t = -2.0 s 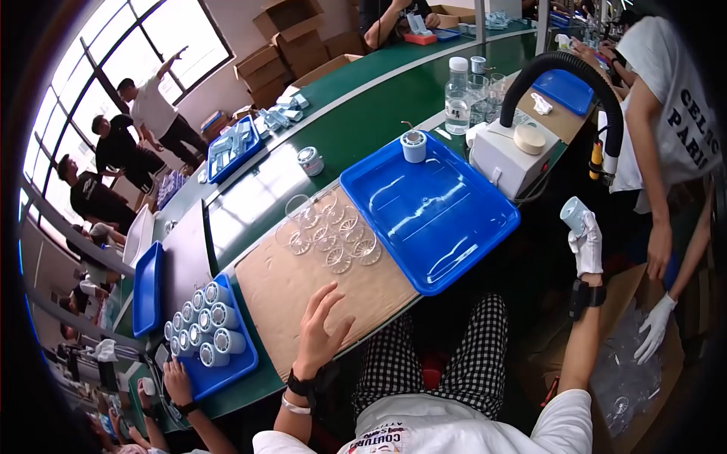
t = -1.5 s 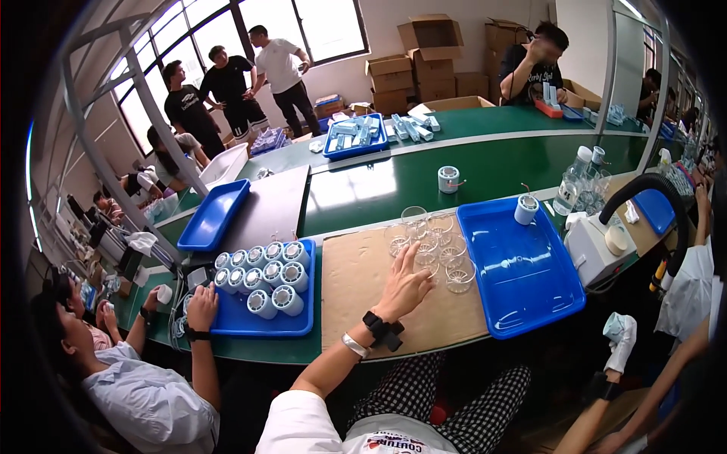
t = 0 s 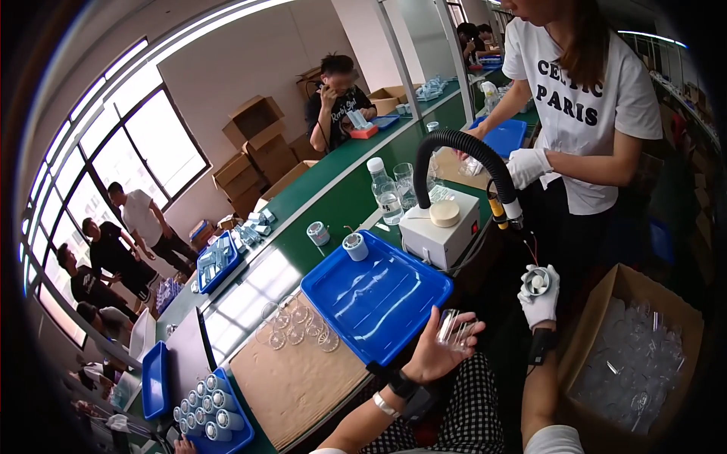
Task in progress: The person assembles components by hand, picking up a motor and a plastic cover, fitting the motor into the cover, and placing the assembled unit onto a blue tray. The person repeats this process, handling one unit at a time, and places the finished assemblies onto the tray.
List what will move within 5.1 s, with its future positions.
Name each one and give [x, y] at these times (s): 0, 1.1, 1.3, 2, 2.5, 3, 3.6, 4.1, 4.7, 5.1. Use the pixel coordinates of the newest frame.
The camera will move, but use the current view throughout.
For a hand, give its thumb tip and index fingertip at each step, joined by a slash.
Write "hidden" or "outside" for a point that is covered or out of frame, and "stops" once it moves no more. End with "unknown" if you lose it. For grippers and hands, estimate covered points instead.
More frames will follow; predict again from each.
light blue motor with wires: [537, 281] [534, 266] [486, 371] [456, 427] outside [425, 453] [416, 441] [391, 417] [385, 418] [380, 421]
clear plastic cover: [454, 329] [429, 407] [430, 418] [394, 415] [426, 440] [425, 443] [425, 447] [398, 417] [394, 420] [391, 423]
left hand: [433, 310]/[473, 313] [385, 409]/[412, 396] [375, 425]/[408, 408] [358, 398]/[385, 401] [403, 425]/[412, 438] [386, 450]/[388, 428] [400, 434]/[413, 441] [365, 434]/[365, 414] [366, 432]/[363, 410] [365, 430]/[364, 407]
right hand: [551, 263]/[530, 268] [523, 262]/[511, 251] [445, 373]/[450, 329] [401, 387]/[393, 386] outside [397, 438]/[391, 440] [396, 441]/[396, 430] [378, 435]/[377, 400] [380, 434]/[369, 398] [374, 435]/[367, 402]

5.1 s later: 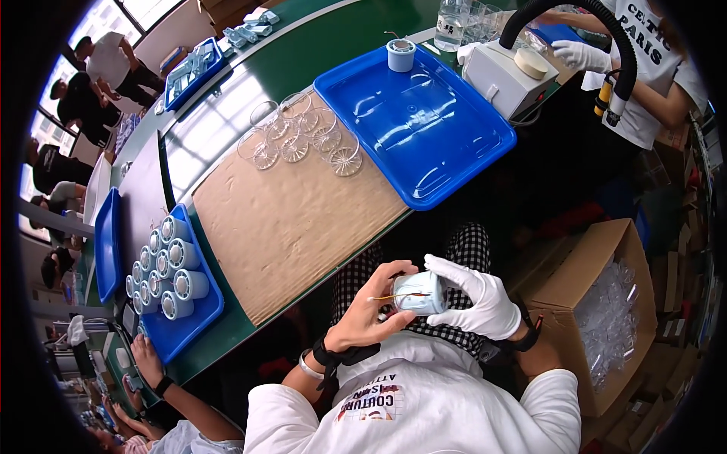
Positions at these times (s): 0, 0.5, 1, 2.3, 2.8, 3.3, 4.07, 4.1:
light blue motor with wires: [419, 293] [421, 296] [295, 205] [275, 63] stops
clear plastic cover: [416, 293] [421, 295] [301, 212] [257, 90] stops
light blue motor with wires: [400, 54] [400, 54] [400, 54] [569, 170] [604, 169] [603, 235] [607, 155] [605, 157]
clear plastic cover: [261, 152] [261, 152] [261, 152] [261, 152] [247, 181] [600, 166] [481, 275] [471, 283]
left hand: [415, 311]/[417, 272] [398, 261]/[430, 269] [304, 231]/[286, 174] [250, 181]/[244, 139] [226, 172]/[227, 154] [630, 155]/[613, 151] [506, 255]/[515, 240] [493, 268]/[504, 247]
right hand: [432, 322]/[433, 265] [415, 307]/[422, 265] [443, 242]/[433, 184] [584, 144]/[571, 129] [609, 159]/[596, 141] [611, 220]/[604, 204] [620, 143]/[617, 128] [621, 143]/[617, 127]

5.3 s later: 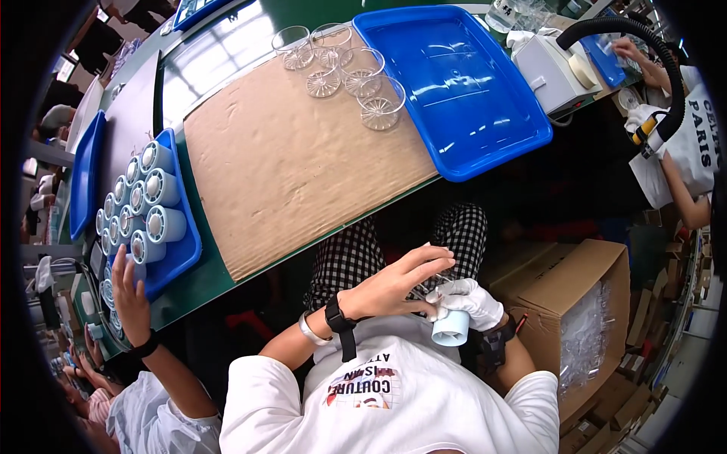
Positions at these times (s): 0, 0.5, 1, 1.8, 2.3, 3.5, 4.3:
light blue motor with wires: [451, 326] [451, 299] [436, 272] [442, 281] [431, 282] [622, 160] [646, 161]
clear plastic cover: [423, 291] [419, 292] [432, 272] [439, 281] [431, 282] [621, 160] [644, 162]
left hand: [434, 314]/[453, 267] [433, 274]/[427, 276] [412, 265]/[436, 283] [427, 304]/[436, 250] [437, 307]/[435, 256] [625, 167]/[613, 142] [649, 163]/[641, 150]
right hand: [443, 300]/[431, 296] [446, 290]/[438, 271] [440, 302]/[459, 247] [450, 311]/[462, 251] [449, 306]/[452, 249] [638, 168]/[639, 161] [657, 172]/[660, 161]

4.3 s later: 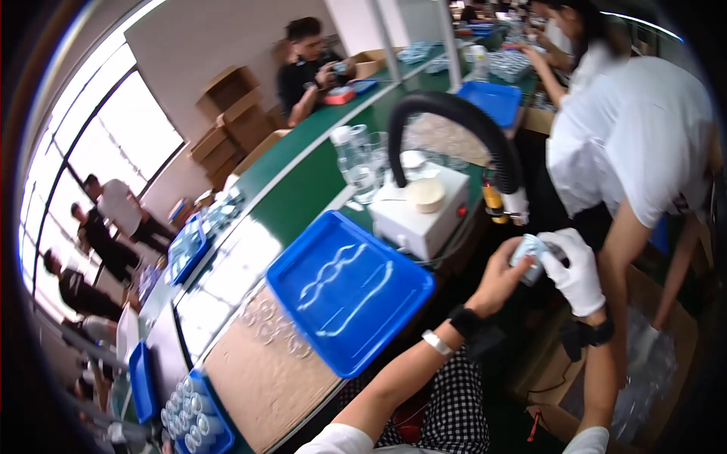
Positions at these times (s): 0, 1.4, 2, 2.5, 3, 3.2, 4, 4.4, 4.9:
light blue motor with wires: [529, 257] [421, 399] [424, 411] [402, 424] [252, 272] [264, 278] [313, 240] [339, 220] [339, 220]
clear plastic cover: [529, 259] [421, 399] [423, 411] [401, 423] [253, 273] [265, 279] [313, 242] [339, 223] [339, 223]
blue plastic tray: [348, 291] [348, 291] [348, 291] [348, 291] [348, 291] [362, 292] [169, 336] [128, 398] [123, 392]
left hand: [532, 257]/[530, 239] [361, 442]/[355, 403] [356, 436]/[369, 406] [332, 435]/[345, 420] [231, 280]/[214, 271] [238, 280]/[218, 269] [135, 403]/[141, 395] [119, 428]/[120, 426] [113, 418]/[114, 417]
right hand: [547, 257]/[546, 240] [373, 439]/[351, 408] [357, 445]/[349, 411] [333, 450]/[320, 427] [395, 333]/[399, 331] [396, 320]/[403, 323] [166, 389]/[173, 376] [196, 408]/[202, 401] [196, 408]/[195, 405]

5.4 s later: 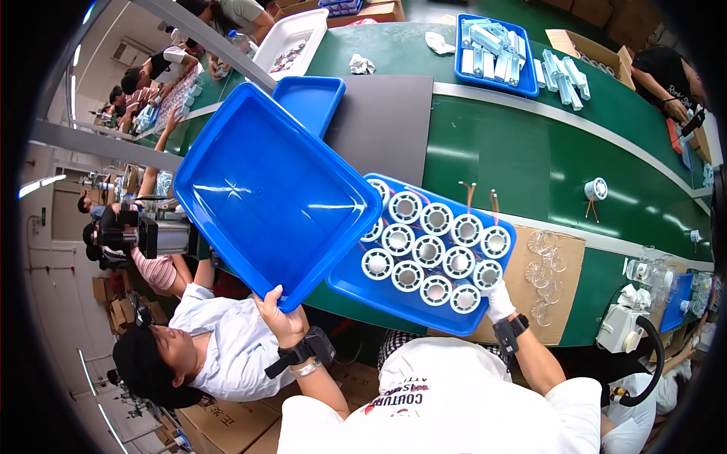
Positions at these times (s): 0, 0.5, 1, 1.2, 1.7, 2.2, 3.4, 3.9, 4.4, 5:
blue plastic tray: [276, 195] [374, 271] [404, 258] stops
blue plastic tray of motors: [423, 254] [567, 291] [603, 325] [609, 324] [585, 293] [583, 287] stops
light blue motor with wires: [465, 299] [579, 356] [590, 383] [592, 378] [579, 341] [588, 328] [594, 380] [581, 404] [586, 394] [584, 409]
clear plastic cover: [542, 314] [542, 314] [542, 314] [542, 314] [542, 314] [542, 314] [519, 369] [599, 381] [592, 369] [598, 382]
left hand: [278, 288]/[262, 268] [394, 344]/[378, 327] [447, 319]/[428, 313] [566, 323]/[581, 303] [570, 301]/[586, 281] [578, 321]/[591, 307] [536, 372]/[538, 383] [610, 390]/[605, 387] [605, 374]/[598, 375] [609, 389]/[603, 386]
right hand: [475, 282]/[476, 268] [592, 350]/[587, 337] [604, 379]/[600, 369] [605, 377]/[604, 367] [587, 344]/[589, 337] [594, 340]/[587, 341] [603, 384]/[603, 377] [588, 407]/[594, 400] [597, 397]/[602, 389] [592, 415]/[602, 405]

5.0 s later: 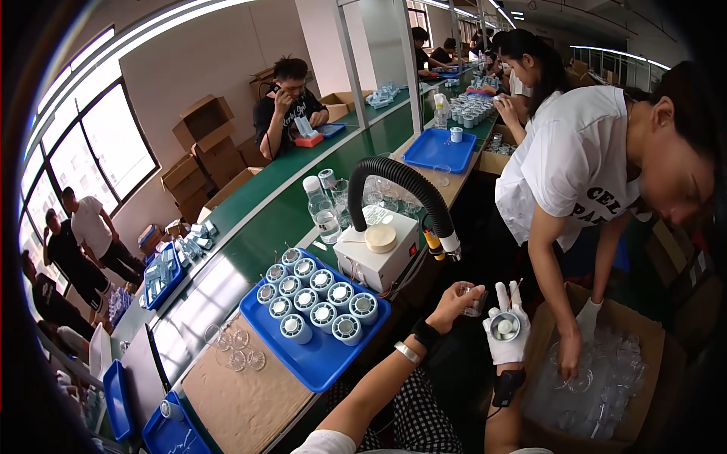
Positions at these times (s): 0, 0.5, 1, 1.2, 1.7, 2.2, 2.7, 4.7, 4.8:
light blue motor with wires: [505, 327] [430, 396] [378, 428] [375, 433] [368, 443] [368, 430] [351, 423] [163, 353] [160, 346]
clear plastic cover: [473, 300] [396, 397] [352, 423] [356, 423] [356, 427] [372, 433] [364, 427] [171, 353] [167, 346]
left hand: [471, 278]/[479, 289] [373, 378]/[413, 377] [347, 430]/[343, 406] [353, 431]/[344, 404] [353, 433]/[352, 415] [362, 415]/[374, 422] [344, 435]/[350, 419] [177, 356]/[167, 346] [172, 346]/[160, 338]
right hand: [522, 305]/[513, 283] [425, 372]/[418, 353] [373, 414]/[368, 411] [364, 417]/[362, 414] [360, 427]/[355, 427] [365, 427]/[365, 413] [362, 439]/[358, 406] [332, 387]/[338, 362] [332, 379]/[336, 354]

